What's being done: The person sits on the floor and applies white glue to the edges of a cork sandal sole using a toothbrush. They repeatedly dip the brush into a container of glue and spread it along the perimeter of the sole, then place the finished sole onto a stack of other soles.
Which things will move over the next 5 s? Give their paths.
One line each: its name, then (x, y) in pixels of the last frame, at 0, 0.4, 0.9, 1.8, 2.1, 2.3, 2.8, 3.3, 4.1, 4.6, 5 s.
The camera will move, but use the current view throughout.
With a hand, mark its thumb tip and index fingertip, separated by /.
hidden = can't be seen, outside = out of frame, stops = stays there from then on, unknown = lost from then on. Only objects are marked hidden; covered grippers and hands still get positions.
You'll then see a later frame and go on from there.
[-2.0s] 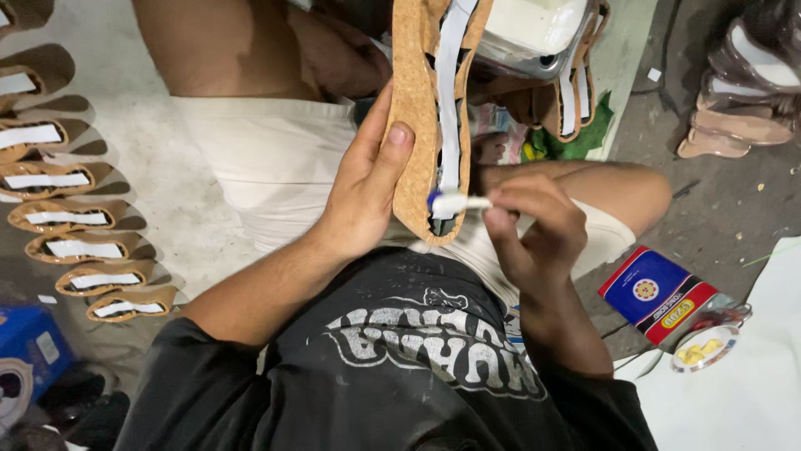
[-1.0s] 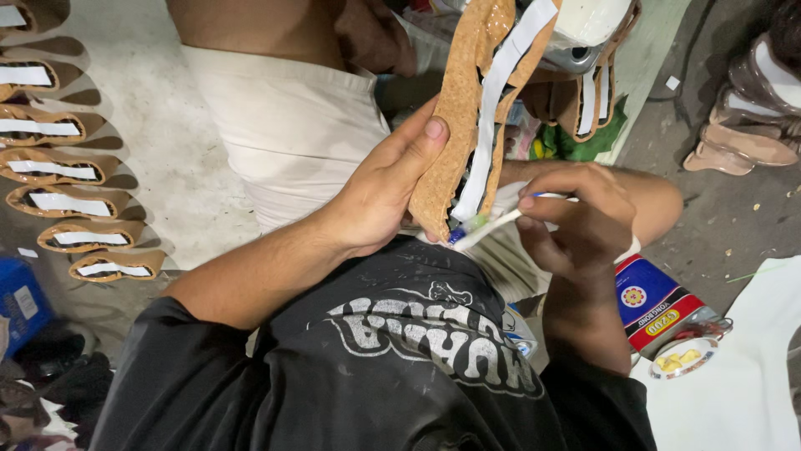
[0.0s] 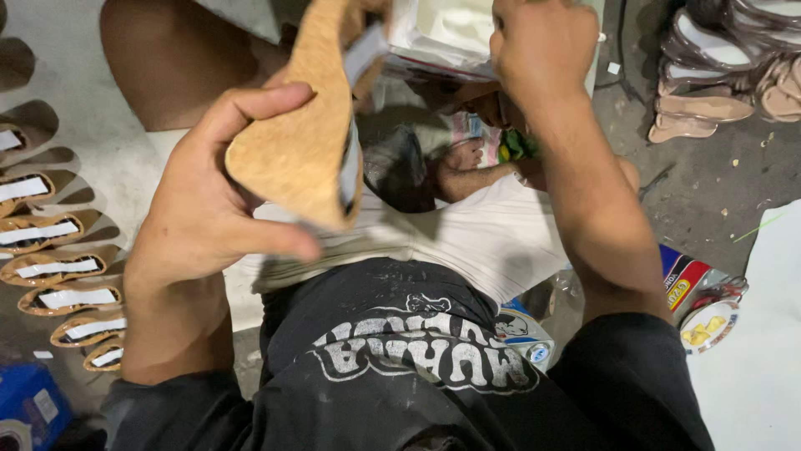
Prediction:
white and blue toothbrush: (518, 143) (543, 80) (453, 156) (457, 154) (457, 140) (459, 155) (455, 157) (455, 205) (521, 99) (456, 138) (434, 186)
cork wedge sole with white strip: (313, 125) (291, 115) (391, 173) (396, 190) (398, 194) (399, 191) (401, 184) (403, 175) (373, 151) (408, 168) (404, 158)
left hand: (299, 245)/(303, 109) (199, 113)/(242, 27) (346, 186)/(352, 106) (353, 179)/(367, 117) (353, 169)/(376, 117) (350, 162)/(372, 113) (339, 147)/(372, 102) (328, 122)/(377, 89) (322, 138)/(369, 116) (365, 164)/(373, 106) (361, 166)/(360, 103)
right hand: (492, 12)/(498, 0) (559, 90)/(565, 79) (469, 169)/(475, 149) (482, 148)/(493, 132) (479, 140)/(493, 123) (481, 143)/(494, 126) (470, 147)/(484, 133) (478, 186)/(485, 175) (539, 104)/(544, 95) (474, 152)/(482, 140) (449, 185)/(456, 175)

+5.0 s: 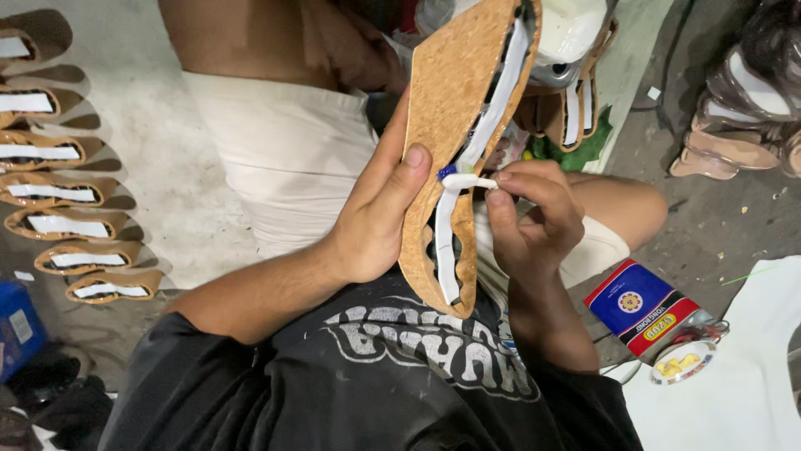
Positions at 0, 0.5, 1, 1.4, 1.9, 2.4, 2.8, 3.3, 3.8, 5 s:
white and blue toothbrush: (481, 183) (491, 191) (474, 212) (563, 108) (588, 58) (466, 190) (459, 223) (467, 245) (471, 253) (463, 246)
cork wedge sole with white strip: (463, 150) (464, 153) (465, 156) (420, 128) (391, 70) (480, 108) (472, 109) (478, 123) (466, 128) (386, 139)
left hand: (420, 150)/(425, 81) (424, 153)/(425, 88) (424, 151)/(420, 88) (368, 113)/(395, 99) (311, 87)/(394, 88) (399, 122)/(436, 65) (393, 124)/(431, 72) (396, 124)/(441, 85) (393, 118)/(445, 73) (286, 156)/(372, 84)
right hand: (495, 185)/(509, 176) (502, 196)/(513, 188) (492, 204)/(501, 196) (578, 122)/(590, 116) (599, 75)/(616, 69) (479, 201)/(483, 187) (477, 216)/(486, 206) (484, 226)/(488, 218) (489, 235)/(494, 224) (486, 246)/(493, 235)

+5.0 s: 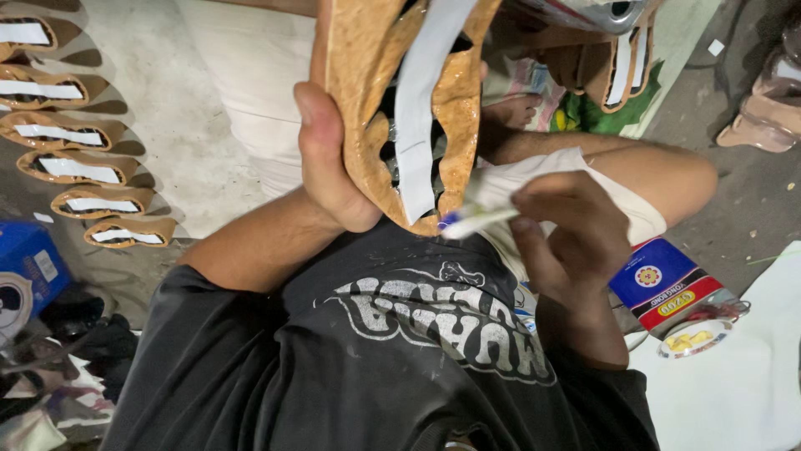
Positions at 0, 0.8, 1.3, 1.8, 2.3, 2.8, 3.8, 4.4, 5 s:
white and blue toothbrush: (488, 219) (720, 173) outside (521, 194) (543, 278) outside outside outside outside
cork wedge sole with white strip: (413, 88) outside (587, 19) (446, 59) (441, 57) (567, 173) outside outside hidden
left hand: (290, 104)/(400, 14) outside (414, 3)/(538, 54) (316, 27)/outside (316, 24)/outside (463, 51)/(521, 129) outside outside outside
right hand: (514, 221)/(524, 210) (687, 232)/(653, 183) outside (560, 199)/(582, 204) (577, 244)/(598, 223) (729, 189)/outside outside (345, 7)/(373, 0) outside

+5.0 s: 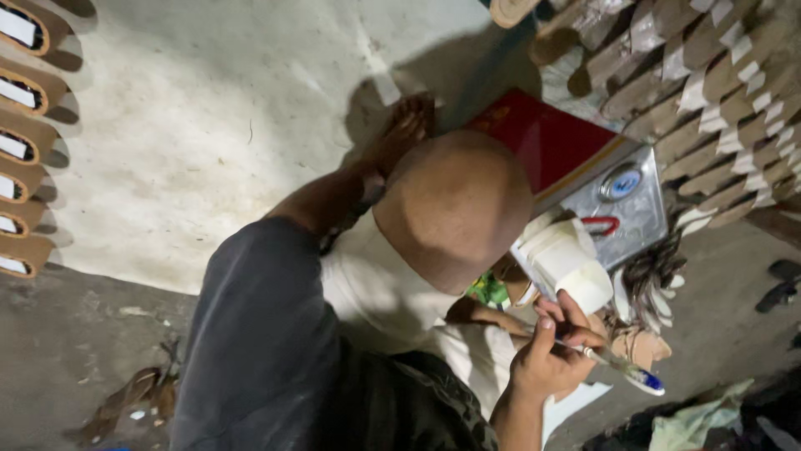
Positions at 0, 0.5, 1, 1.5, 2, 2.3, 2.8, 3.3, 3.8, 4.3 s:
white and blue toothbrush: (607, 361) outside (604, 370) (590, 316) (647, 379) (648, 426) (651, 312) (636, 381) (638, 408) (633, 416)
cork wedge sole with white strip: hidden hidden (581, 301) (584, 285) (646, 325) (650, 378) (539, 386) (566, 403) outside outside
left hand: (439, 141)/(433, 105) (442, 198)/(438, 164) unknown
right hand: (551, 312)/(575, 330) (598, 401)/(605, 402) (555, 303)/(577, 314) (579, 296)/(575, 305) (644, 348)/(643, 365) (640, 417)/(637, 412) (650, 327)/(659, 322) (638, 398)/(642, 391) (630, 419)/(642, 419) (632, 426)/(645, 432)

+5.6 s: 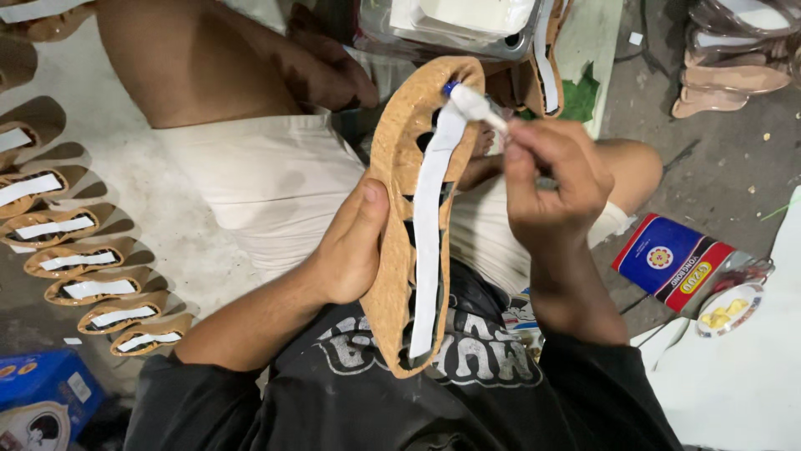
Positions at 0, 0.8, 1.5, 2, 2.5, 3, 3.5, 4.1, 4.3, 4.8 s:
white and blue toothbrush: (486, 115) (480, 140) (476, 160) (459, 197) (462, 215) (464, 208) (469, 225) (431, 246) (485, 129) (554, 42)
cork wedge sole with white strip: (423, 213) (385, 148) (442, 179) (428, 170) (428, 169) (429, 170) (427, 174) (384, 141) (373, 133) (376, 98)
left hand: (373, 182)/(424, 156) (349, 144)/(388, 129) (403, 190)/(416, 132) (402, 188)/(402, 121) (402, 190)/(396, 125) (409, 196)/(400, 129) (404, 191)/(395, 124) (343, 142)/(369, 105) (335, 124)/(369, 119) (330, 130)/(357, 87)

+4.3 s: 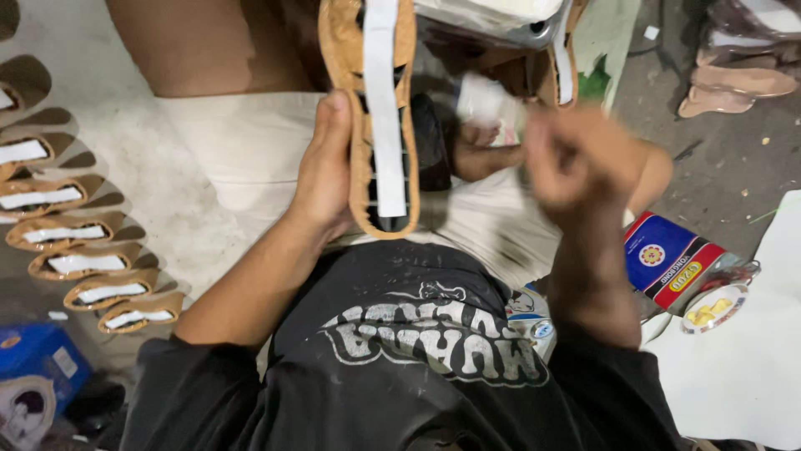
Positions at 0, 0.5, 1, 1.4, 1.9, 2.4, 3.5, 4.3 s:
white and blue toothbrush: (501, 110) (582, 19) (469, 185) (453, 198) (462, 212) (465, 220) outside (492, 141)
cork wedge sole with white strip: (378, 106) (384, 68) (424, 99) (418, 109) (422, 118) (431, 116) (296, 70) (412, 164)
left hand: (338, 93)/(374, 91) (333, 100)/(363, 54) (379, 136)/(382, 64) (378, 134)/(376, 64) (380, 130)/(388, 70) (380, 130)/(401, 84) (324, 193)/(293, 57) (362, 184)/(377, 70)
right hand: (527, 123)/(532, 121) (593, 35)/(594, 29) (480, 199)/(481, 184) (472, 204)/(485, 190) (478, 197)/(483, 194) (480, 203)/(488, 200) outside (514, 162)/(522, 138)

